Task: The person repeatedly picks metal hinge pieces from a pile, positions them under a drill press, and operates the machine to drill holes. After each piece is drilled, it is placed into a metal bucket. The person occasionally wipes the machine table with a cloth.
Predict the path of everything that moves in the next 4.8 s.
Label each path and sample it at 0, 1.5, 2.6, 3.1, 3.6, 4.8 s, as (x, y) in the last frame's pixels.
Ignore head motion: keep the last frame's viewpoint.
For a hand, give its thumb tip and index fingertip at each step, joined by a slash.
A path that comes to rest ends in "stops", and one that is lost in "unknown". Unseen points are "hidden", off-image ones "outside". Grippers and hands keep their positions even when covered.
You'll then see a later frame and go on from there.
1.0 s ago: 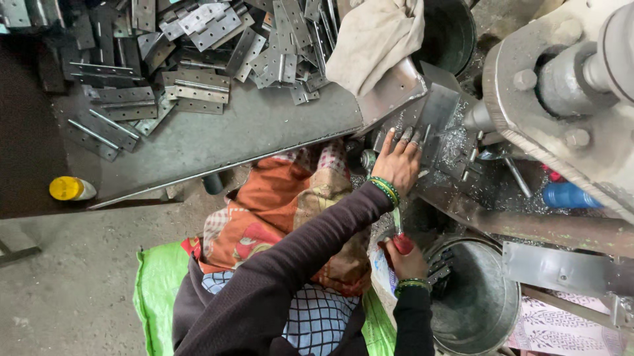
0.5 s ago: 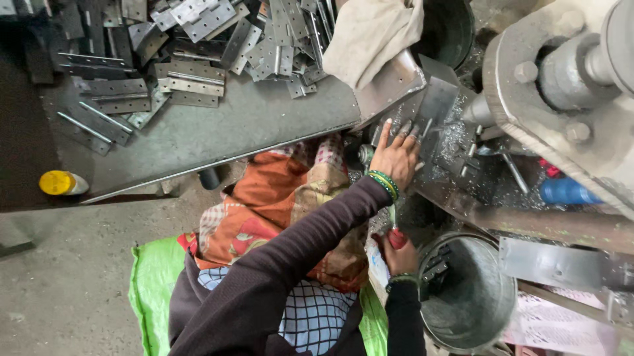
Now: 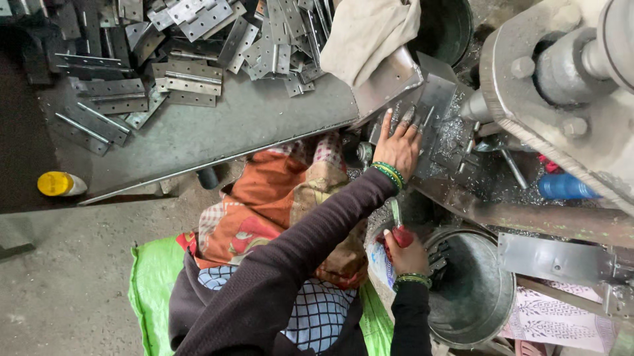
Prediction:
steel hinge: (426, 124) (429, 113) (434, 107) (414, 167) (425, 142) (424, 135)
drill press lever with red knob: (402, 236) (418, 231) (400, 237) (413, 233) stops
left hand: (413, 149)/(418, 129) (415, 139)/(420, 120) (421, 122)/(432, 105) (398, 180)/(409, 166) (426, 167)/(434, 151) (414, 166)/(419, 131)
right hand: (388, 230)/(404, 232) (401, 231)/(420, 233) (387, 231)/(398, 231) (396, 231)/(416, 238) (393, 234)/(415, 236) (394, 234)/(408, 238)

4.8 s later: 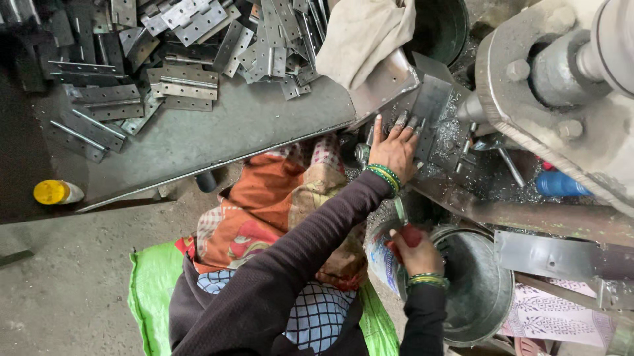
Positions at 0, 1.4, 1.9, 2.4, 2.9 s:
steel hinge: (421, 136) (427, 117) (432, 107) (417, 143) (353, 178)
drill press lever with red knob: (411, 235) (397, 237) (392, 236) (403, 232) (404, 232)
left hand: (412, 167)/(416, 132) (415, 140)/(419, 120) (417, 135)/(424, 114) (408, 150)/(420, 121) (356, 178)/(355, 164)
right hand: (393, 235)/(407, 239) (379, 233)/(387, 230) (380, 231)/(392, 237) (391, 234)/(412, 235) (392, 238)/(419, 235)

